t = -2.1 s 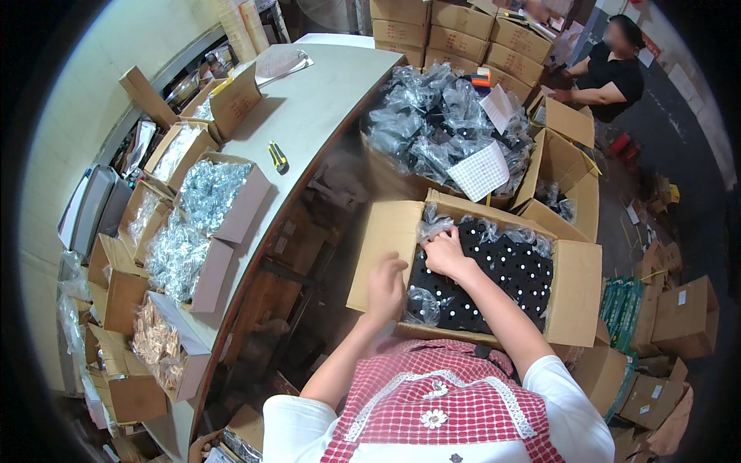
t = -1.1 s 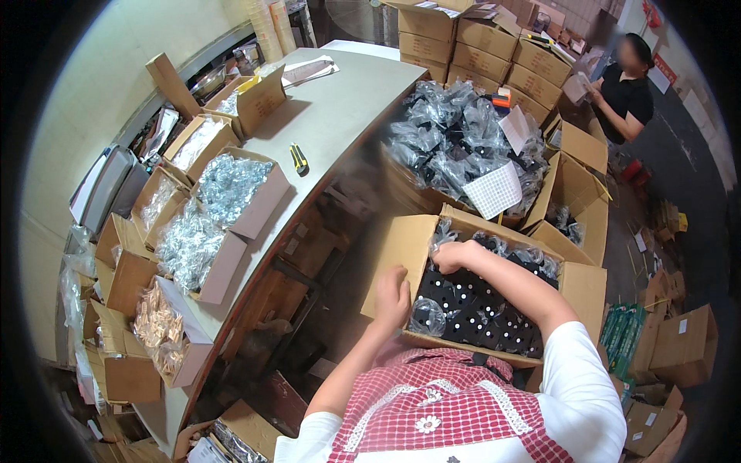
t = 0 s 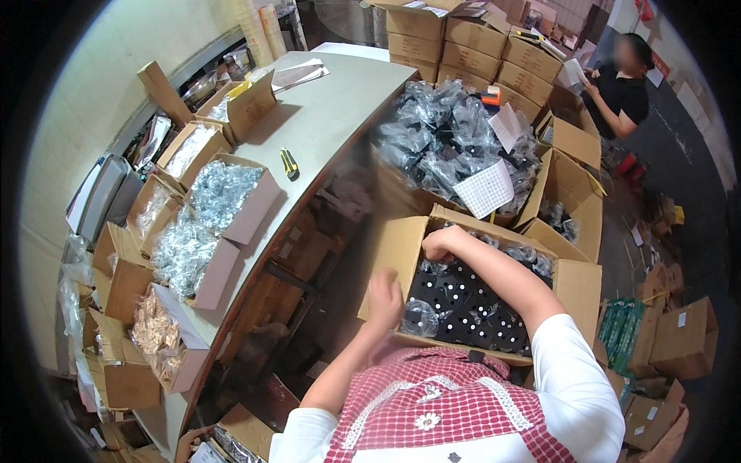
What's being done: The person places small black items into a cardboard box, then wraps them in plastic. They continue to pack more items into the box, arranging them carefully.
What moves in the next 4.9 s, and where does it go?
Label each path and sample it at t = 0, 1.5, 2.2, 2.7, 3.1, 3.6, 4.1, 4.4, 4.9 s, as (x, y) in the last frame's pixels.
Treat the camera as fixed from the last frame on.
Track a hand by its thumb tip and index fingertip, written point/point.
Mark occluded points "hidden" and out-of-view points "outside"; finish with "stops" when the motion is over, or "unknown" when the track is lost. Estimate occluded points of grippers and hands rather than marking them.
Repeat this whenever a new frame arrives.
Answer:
bunch of bagged black parts: hidden (431, 278) (454, 256) (381, 262) (379, 266) (413, 283) (393, 278) (385, 286) (385, 288)
left hand: (395, 283)/(394, 273) (392, 285)/(387, 274) (435, 271)/(437, 243) (396, 256)/(393, 267) (396, 262)/(392, 270) (426, 297)/(427, 273) (407, 286)/(407, 272) (390, 285)/(391, 270) (388, 286)/(397, 275)
right hand: (439, 256)/(440, 259) (429, 283)/(433, 271) (474, 252)/(472, 248) (442, 305)/(437, 286) (439, 313)/(446, 299) (456, 288)/(461, 283) (453, 267)/(448, 255) (445, 292)/(440, 277) (457, 268)/(460, 265)

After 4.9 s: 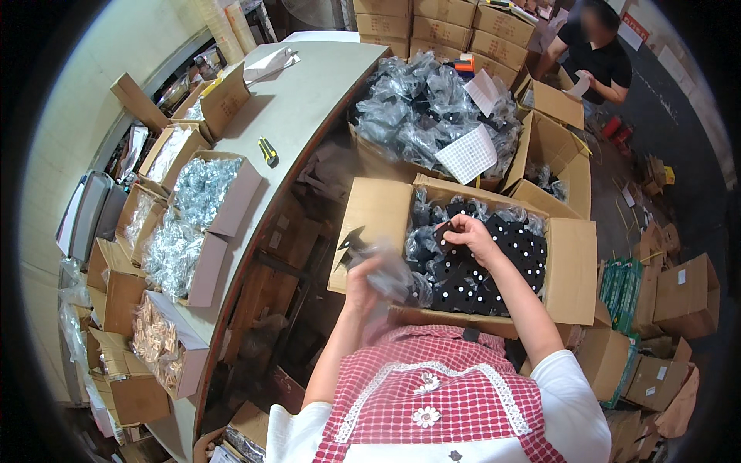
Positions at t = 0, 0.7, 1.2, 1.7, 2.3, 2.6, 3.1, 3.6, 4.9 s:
bunch of bagged black parts: (375, 262) (380, 267) (377, 274) (373, 269) (374, 262) (401, 270) (381, 287) stops
bagged black part: hidden hidden hidden hidden hidden hidden hidden (423, 240) (449, 228)
left hand: (377, 259)/(386, 247) (391, 280)/(395, 253) (396, 294)/(392, 271) (386, 277)/(384, 262) (396, 267)/(388, 256) (421, 284)/(415, 258) (358, 283)/(382, 255) (366, 284)/(392, 258) (363, 279)/(392, 259)
right hand: (446, 234)/(449, 231) (446, 268)/(442, 251) (450, 273)/(447, 265) (450, 251)/(445, 234) (452, 247)/(456, 235) (422, 252)/(427, 251) (449, 244)/(437, 231) (438, 250)/(430, 239) (462, 239)/(467, 232)

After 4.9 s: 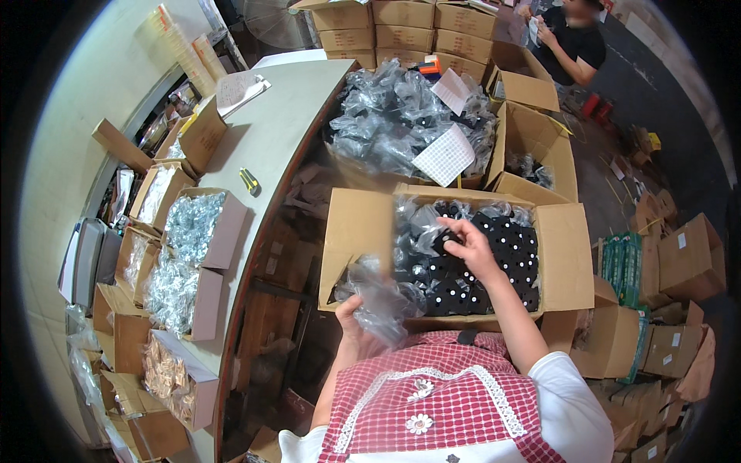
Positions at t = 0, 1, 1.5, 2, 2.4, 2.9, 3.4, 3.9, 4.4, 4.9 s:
bunch of bagged black parts: (375, 299) (519, 158) hidden hidden hidden hidden hidden hidden hidden hidden
bagged black part: (433, 234) (563, 167) (524, 189) hidden hidden hidden hidden hidden hidden hidden
bagged black part with square plate: hidden hidden hidden hidden hidden (406, 287) (418, 281) (390, 256) (337, 291) (351, 289)
left hand: (353, 296)/(380, 273) (514, 144)/(524, 148) (506, 180)/(503, 175) (461, 190)/(462, 188) (388, 274)/(395, 266) (394, 322)/(397, 316) (383, 310)/(385, 292) (397, 255)/(394, 248) (332, 270)/(336, 279) (357, 277)/(359, 278)
right hand: (448, 243)/(451, 235) (571, 169)/(571, 167) (524, 190)/(523, 186) (525, 208)/(520, 205) (419, 274)/(416, 272) (408, 292)/(414, 274) (428, 274)/(429, 267) (438, 251)/(433, 249) (407, 313)/(397, 291) (425, 291)/(422, 282)

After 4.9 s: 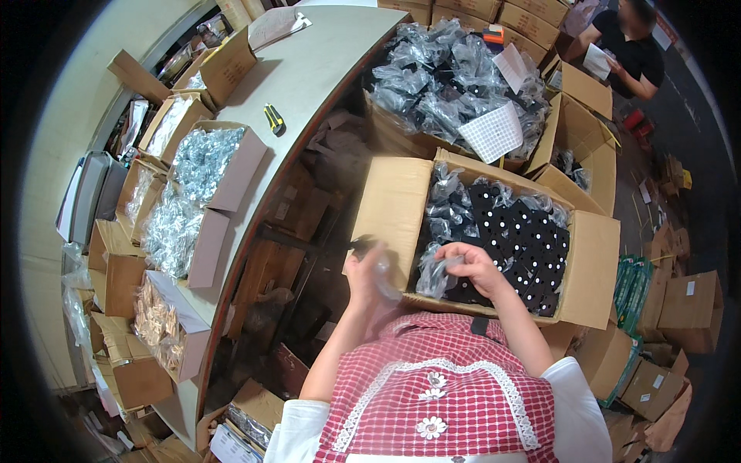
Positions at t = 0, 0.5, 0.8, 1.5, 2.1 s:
bagged black part with square plate: (370, 255) (392, 252) (406, 251) (417, 259) (400, 264)
black part in clear bag: (437, 271) (455, 248) (455, 248) (485, 217) (462, 223)
left hand: (379, 243)/(381, 244) (412, 259)/(412, 243) (421, 256)/(424, 242) (442, 264)/(442, 253) (424, 261)/(423, 252)
right hand: (450, 272)/(449, 261) (482, 236)/(473, 229) (483, 234)/(474, 227) (526, 222)/(492, 215) (450, 265)/(455, 247)

